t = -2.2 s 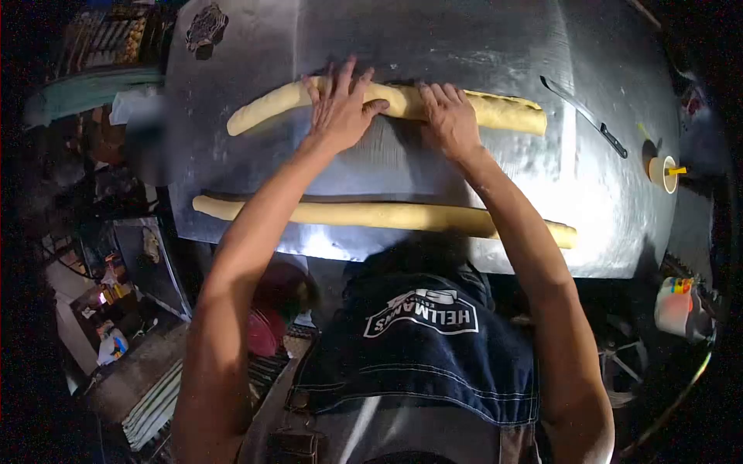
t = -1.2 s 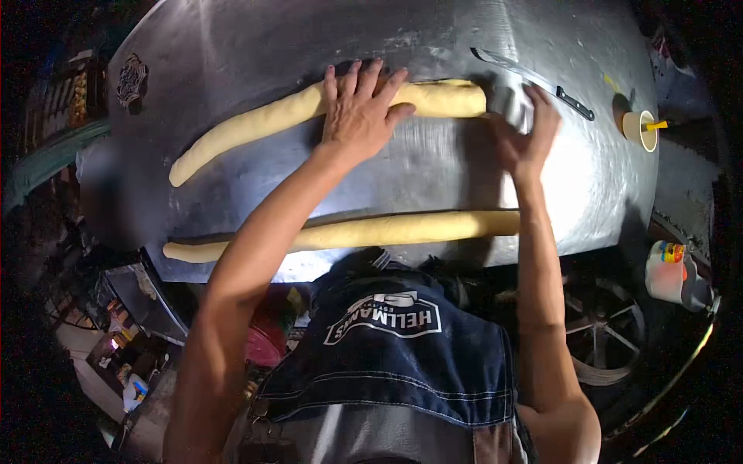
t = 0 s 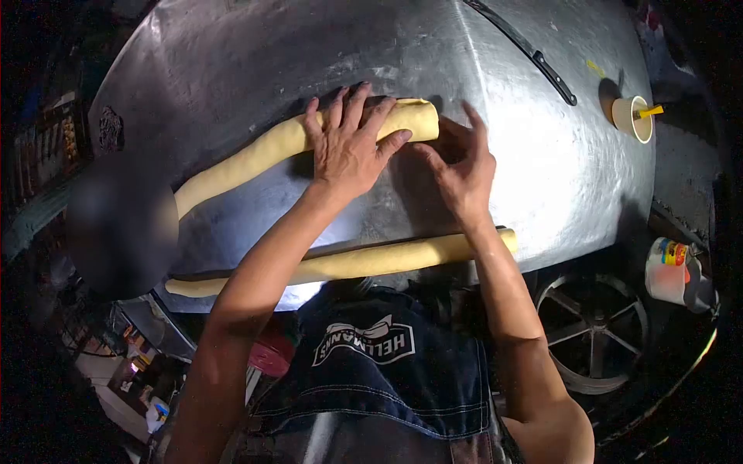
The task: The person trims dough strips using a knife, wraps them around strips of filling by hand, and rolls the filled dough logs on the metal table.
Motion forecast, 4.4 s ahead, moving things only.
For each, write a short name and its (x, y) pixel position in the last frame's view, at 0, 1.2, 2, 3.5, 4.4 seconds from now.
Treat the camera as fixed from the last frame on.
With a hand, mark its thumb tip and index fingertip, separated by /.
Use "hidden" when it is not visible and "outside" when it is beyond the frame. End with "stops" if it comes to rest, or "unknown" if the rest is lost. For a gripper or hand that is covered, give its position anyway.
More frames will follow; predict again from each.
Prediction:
long yellow dough log: (284, 139) (229, 172) (204, 227) (251, 181) (242, 163)
left hand: (406, 135)/(389, 101) (218, 198)/(181, 180) (175, 233)/(150, 218) (206, 192)/(176, 175) (363, 160)/(337, 120)
right hand: (417, 149)/(456, 105) (323, 114)/(330, 56) (246, 226)/(233, 195) (342, 124)/(370, 85) (421, 127)/(436, 91)

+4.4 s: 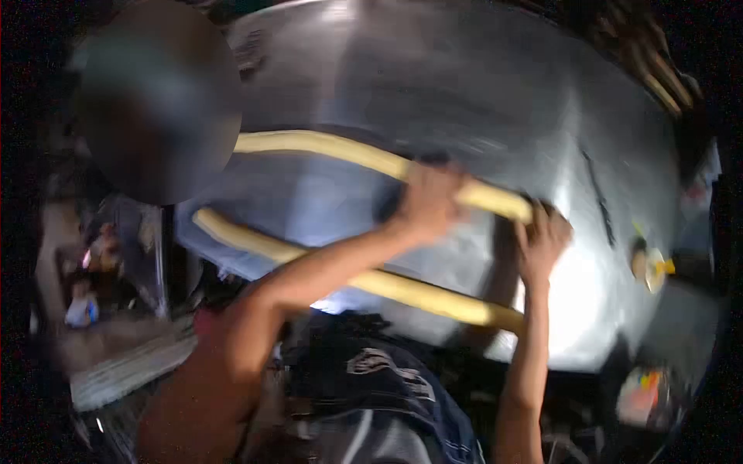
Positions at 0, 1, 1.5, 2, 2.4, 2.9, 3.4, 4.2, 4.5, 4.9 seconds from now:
long yellow dough log: (377, 160) (268, 143) (314, 167) (385, 198) (436, 172) (455, 163) (452, 212) (438, 207) (398, 197) (317, 179)
left hand: (472, 214)/(469, 177) (228, 124)/(217, 107) (224, 148)/(209, 132) (310, 228)/(294, 190) (479, 188)/(470, 139) (501, 162)/(492, 116) (494, 240)/(507, 205) (475, 233)/(484, 203) (370, 201)/(359, 168) (267, 187)/(251, 157)
right hand: (518, 214)/(538, 195) (274, 128)/(281, 109) (261, 166)/(262, 135) (441, 234)/(454, 204) (523, 178)/(557, 165) (566, 167)/(594, 159) (543, 261)/(562, 235) (554, 258)/(563, 236) (513, 253)/(541, 227) (308, 195)/(305, 161)

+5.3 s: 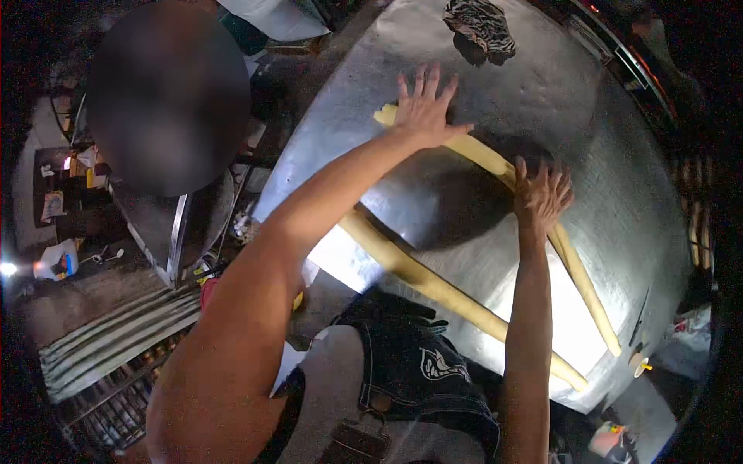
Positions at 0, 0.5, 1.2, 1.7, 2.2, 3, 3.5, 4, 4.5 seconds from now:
long yellow dough log: (532, 197) (527, 214) (520, 243) (511, 255) (523, 246) (520, 217) (531, 194) (523, 224) (523, 228)
left hand: (471, 133)/(450, 82) (420, 121)/(408, 80) (566, 331)/(591, 306) (590, 330)/(607, 308) (602, 314)/(616, 297) (557, 265)/(567, 233) (482, 162)/(468, 100) (400, 167)/(398, 137) (391, 151)/(397, 108)
right hand: (515, 169)/(541, 159) (494, 191)/(517, 168) (599, 329)/(618, 319) (607, 340)/(623, 329) (619, 334)/(632, 322) (581, 299)/(605, 287) (529, 184)/(558, 166) (529, 237)/(542, 217) (564, 275)/(581, 256)

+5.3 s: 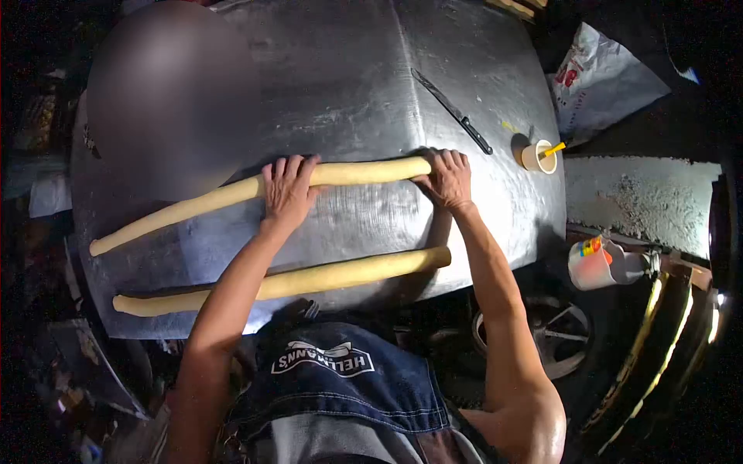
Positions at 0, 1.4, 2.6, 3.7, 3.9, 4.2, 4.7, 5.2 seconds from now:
long yellow dough log: (284, 179) (267, 143) stops
long yellow dough log: (290, 283) (264, 246) (270, 229) (282, 245) (278, 240) (283, 236) (247, 231) (244, 236)
left hand: (323, 189)/(317, 156) (131, 294)/(108, 278) (309, 254)/(280, 211) (301, 274)/(290, 245) (290, 274)/(273, 250) (254, 287)/(229, 259) (149, 284)/(123, 260) (125, 293)/(99, 280)
right hand: (413, 177)/(428, 152) (243, 274)/(230, 260) (356, 235)/(376, 202) (419, 244)/(413, 227) (423, 244)/(415, 225) (423, 249)/(419, 219) (174, 274)/(161, 251) (171, 274)/(157, 256)

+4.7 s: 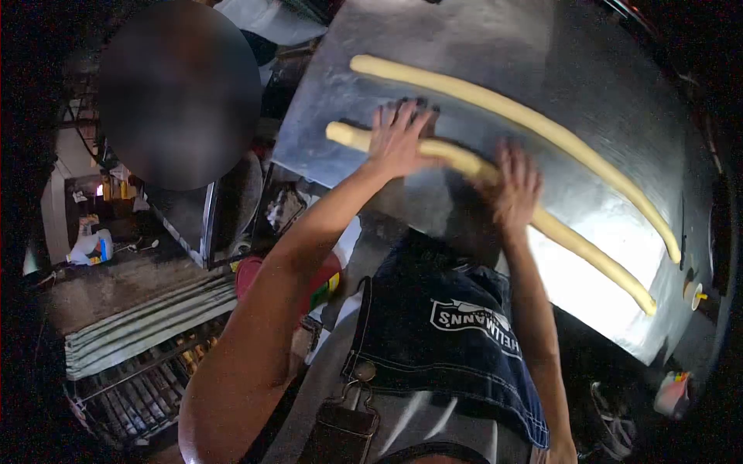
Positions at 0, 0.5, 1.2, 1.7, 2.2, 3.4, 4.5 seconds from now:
long yellow dough log: (511, 194) (480, 179) (549, 229) (592, 249) (586, 242) (417, 171) (379, 167)
left hand: (439, 162)/(421, 109) (376, 143)/(345, 100) (514, 247)/(525, 208) (579, 261)/(594, 233) (567, 246)/(579, 219) (319, 148)/(306, 115) (302, 162)/(293, 125)
right hand: (483, 179)/(504, 149) (475, 176)/(487, 148) (594, 265)/(614, 243) (632, 295)/(646, 274) (631, 302)/(652, 283) (370, 163)/(368, 130) (239, 296)/(245, 289)

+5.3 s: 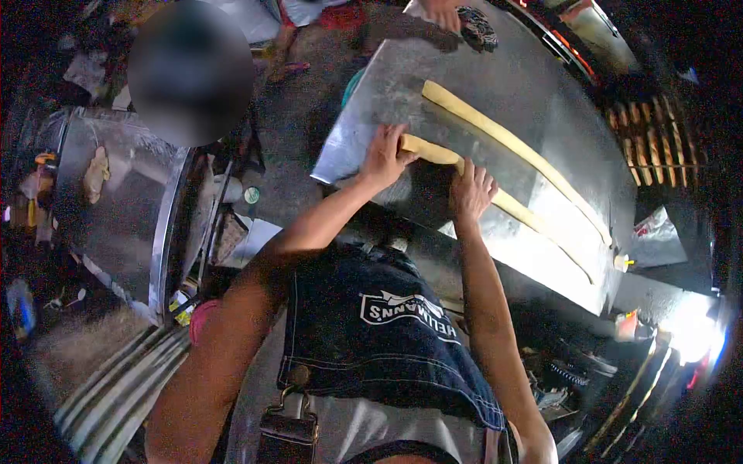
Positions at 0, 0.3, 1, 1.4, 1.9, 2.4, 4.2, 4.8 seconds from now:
long yellow dough log: (511, 205) (511, 206) (498, 188) (502, 194) (509, 199) (510, 207) (501, 225) (540, 235)
left hand: (414, 152)/(406, 132) (398, 157)/(397, 129) (381, 160)/(388, 114) (375, 124)/(378, 103) (390, 120)/(380, 95) (390, 124)/(379, 96) (386, 124)/(380, 99) (549, 221)/(551, 206)
right hand: (451, 177)/(468, 159) (426, 167)/(455, 141) (398, 108)/(431, 101) (445, 125)/(466, 126) (474, 144)/(501, 140) (506, 174)/(528, 168) (565, 222)/(581, 218) (580, 238)/(589, 234)

